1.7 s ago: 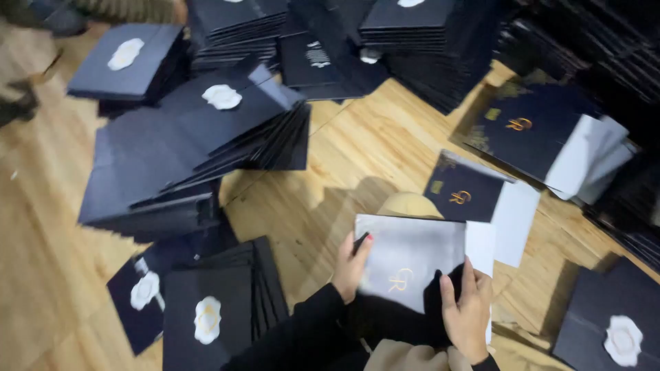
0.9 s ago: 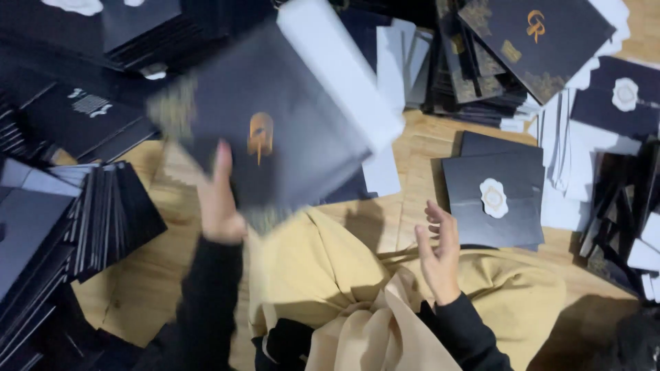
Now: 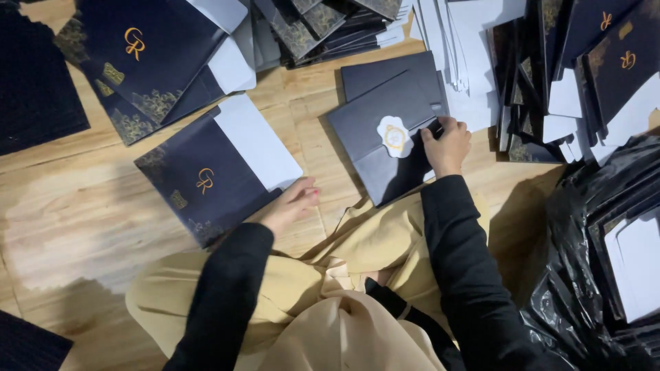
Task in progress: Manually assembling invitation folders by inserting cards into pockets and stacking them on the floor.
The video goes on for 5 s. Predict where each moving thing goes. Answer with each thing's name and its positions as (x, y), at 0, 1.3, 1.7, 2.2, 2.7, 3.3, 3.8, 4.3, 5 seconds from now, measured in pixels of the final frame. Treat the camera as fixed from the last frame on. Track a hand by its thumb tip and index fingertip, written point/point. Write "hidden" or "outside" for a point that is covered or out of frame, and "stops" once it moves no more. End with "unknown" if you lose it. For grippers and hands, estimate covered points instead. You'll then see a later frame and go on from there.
navy envelope with gold monogram: (217, 171) (217, 177) (260, 175) (247, 189) (231, 200) (280, 202) (293, 198) (230, 135) (154, 81)
navy invitation card with white seal: (392, 137) (349, 163) (386, 121) (359, 171) (354, 198) (327, 216) (283, 238) hidden hidden
navy invitation card with white seal: (371, 74) (371, 74) (371, 74) (371, 74) (371, 74) (371, 74) (371, 74) (371, 74) (389, 112)
left hand: (318, 193)/(312, 179) (219, 199)/(233, 169) (268, 178)/(270, 182) (278, 194)/(285, 195) (282, 220)/(279, 230) (330, 240)/(312, 227) (298, 238)/(285, 241) (196, 204)/(183, 174) (321, 184)/(311, 164)
right hand: (424, 132)/(441, 123) (367, 144)/(377, 134) (423, 116)/(436, 95) (400, 159)/(429, 117) (403, 189)/(431, 149) (365, 206)/(377, 187) (314, 262)/(291, 239) (273, 206)/(279, 200) (436, 131)/(449, 122)

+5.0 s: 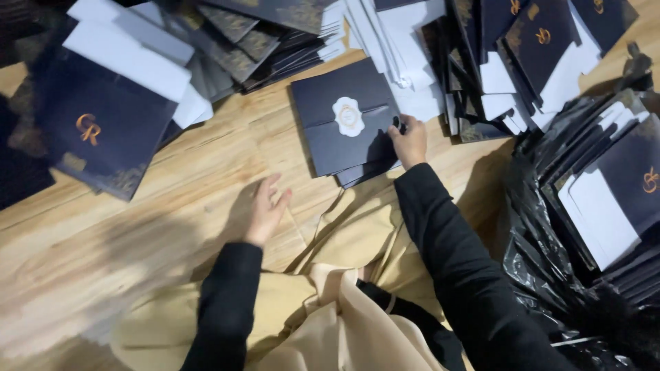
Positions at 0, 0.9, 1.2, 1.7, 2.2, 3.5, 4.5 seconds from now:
navy envelope with gold monogram: (103, 118) (103, 118) (103, 118) (103, 118) (103, 118) (103, 118) (87, 92)
navy invitation card with white seal: (346, 116) (347, 122) (356, 137) stops
stack of navy envelopes: (614, 211) (614, 211) (614, 211) (639, 191) (642, 197) (631, 125) (200, 201)
navy envelope with gold monogram: (621, 194) (621, 194) (621, 194) (653, 184) (651, 193) (613, 90) (214, 187)
left hand: (289, 191)/(278, 174) (310, 147)/(305, 143) (328, 187)/(328, 177) (315, 212)/(319, 202) (303, 214)/(306, 208) (265, 198)/(283, 190) (89, 151)/(112, 161)
right hand: (391, 126)/(402, 116) (383, 125)/(395, 117) (341, 217)/(337, 218) (622, 132)/outside (565, 146)/(639, 147) (587, 151)/(605, 132) (247, 240)/(227, 228)

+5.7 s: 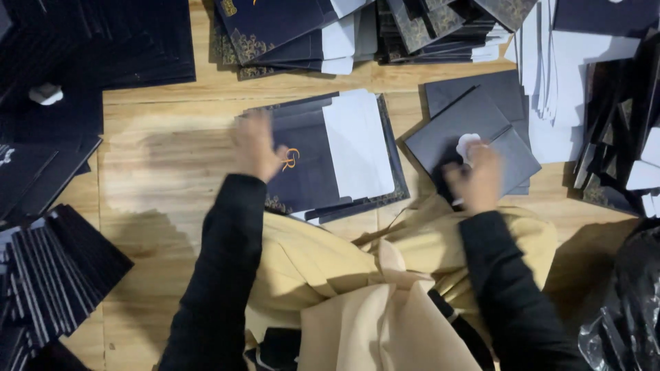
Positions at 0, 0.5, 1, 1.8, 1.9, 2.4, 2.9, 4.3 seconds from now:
navy invitation card with white seal: (471, 149) (471, 149) (471, 149) (468, 150) (467, 151) (471, 161) (436, 146) (405, 140)
navy envelope with gold monogram: (315, 153) (300, 126) outside outside stops
navy envelope with gold monogram: hidden hidden (320, 147) (320, 147) (320, 147) (320, 147) (316, 145) (292, 155)
left hand: (285, 147)/(266, 114) (225, 115)/(224, 105) (273, 100)/(272, 84) (302, 141)/(289, 122) (350, 158)/(350, 152) (411, 181)/(410, 172) (309, 175)/(351, 144) (298, 140)/(302, 102)
right hand: (448, 168)/(459, 145) (406, 190)/(422, 167) (657, 149)/(645, 158) (479, 149)/(520, 125) (477, 150)/(517, 128) (503, 141)/(525, 136) (479, 134)/(491, 139) (443, 134)/(450, 135)

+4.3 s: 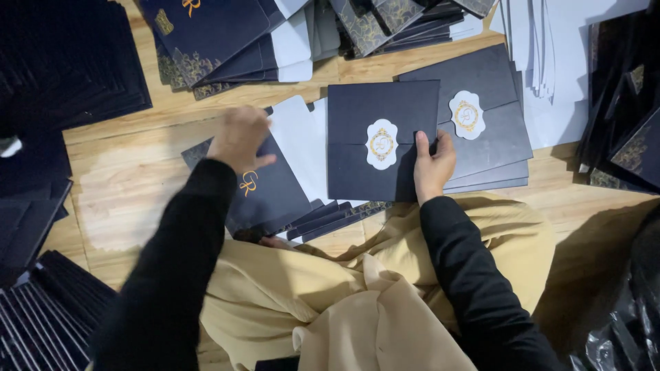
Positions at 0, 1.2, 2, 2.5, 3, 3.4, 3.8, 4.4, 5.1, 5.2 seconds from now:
navy invitation card with white seal: (382, 142) (358, 174) (366, 163) (361, 171) (356, 171) (425, 158) (456, 208) (416, 300) (350, 328) (345, 321)
navy envelope with gold monogram: (263, 175) (254, 183) (260, 180) (261, 184) (254, 178) (270, 169) (269, 211) (287, 262) (289, 303) (290, 298)
left hand: (268, 158)/(263, 118) (273, 138)/(269, 124) (282, 131)/(279, 117) (289, 140)/(286, 128) (190, 154)/(190, 153) (187, 154)/(197, 137) (170, 228)/(192, 232) (171, 328)/(215, 306) (307, 315)/(327, 300) (309, 305)/(326, 288)
right hand: (420, 133)/(430, 132) (389, 153)/(398, 130) (414, 142)/(426, 119) (406, 149)/(418, 124) (403, 145)/(414, 122) (501, 132)/(521, 106) (546, 177)/(560, 154) (491, 248)/(520, 219) (368, 249)/(370, 207) (362, 245)/(361, 204)

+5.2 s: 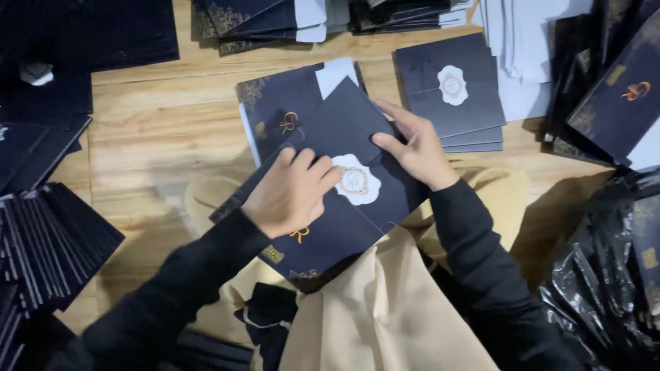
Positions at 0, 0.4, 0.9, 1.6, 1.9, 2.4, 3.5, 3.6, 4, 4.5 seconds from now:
navy invitation card with white seal: (354, 179) (355, 179) (349, 181) (338, 172) hidden hidden hidden hidden hidden hidden
navy invitation card with white seal: (451, 86) (451, 86) (451, 86) (451, 86) (451, 86) (451, 86) (448, 81) (447, 78) (429, 86) (397, 86)
navy envelope with gold monogram: (294, 214) (294, 219) (284, 213) (294, 208) (292, 205) (268, 172) (240, 16) stops
navy envelope with gold monogram: (297, 109) (297, 109) (297, 109) (297, 109) (297, 109) (297, 109) (297, 109) (297, 109) (297, 109) (313, 88)
left hand: (318, 189)/(335, 171) (332, 222)/(360, 210) (348, 240)/(365, 220) (370, 222)/(369, 233) (370, 222)/(371, 228) (323, 156)/(323, 151) (406, 102)/(390, 100) (404, 103)/(391, 96) (377, 127)/(378, 111) (302, 144)/(331, 118)
right hand: (369, 134)/(372, 95) (379, 136)/(378, 109) (371, 145)/(373, 117) (382, 171)/(377, 167) (373, 191)/(353, 184) (318, 204)/(319, 205) (465, 98)/(491, 100) (468, 87)/(490, 93) (454, 74)/(465, 64) (433, 88)/(444, 85)

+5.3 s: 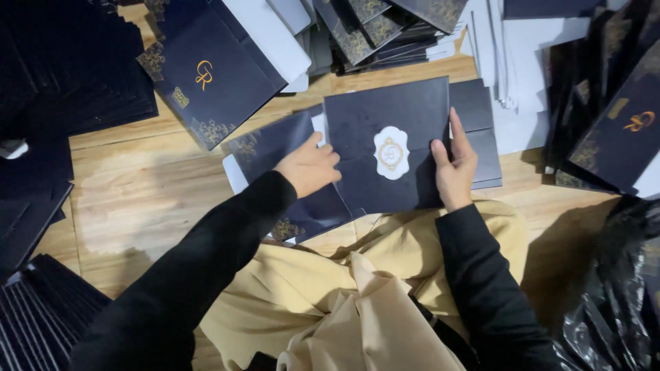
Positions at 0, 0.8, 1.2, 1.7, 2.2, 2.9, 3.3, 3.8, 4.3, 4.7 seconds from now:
navy invitation card with white seal: (390, 150) (416, 167) (410, 165) (411, 172) (403, 178) (386, 175) (408, 164) (425, 155) hidden hidden
navy envelope with gold monogram: (294, 180) (313, 194) (305, 187) (309, 194) (304, 191) (315, 194) (355, 190) (353, 175) (213, 161) (433, 140)
left hand: (328, 179)/(327, 177) (327, 182)/(335, 186) (321, 178)/(333, 181) (321, 175)/(331, 165) (319, 162)/(326, 159) (348, 162)/(337, 162) (371, 145)/(372, 143) (300, 175)/(303, 187) (185, 198)/(185, 192) (351, 206)/(338, 179)
right hand: (435, 141)/(455, 111) (462, 150)/(479, 125) (459, 153)/(473, 127) (462, 158)/(475, 132) (451, 161)/(466, 132) (427, 158)/(441, 130) (442, 137)/(453, 109) (484, 140)/(495, 121) (478, 153)/(508, 137) (459, 182)/(453, 185)

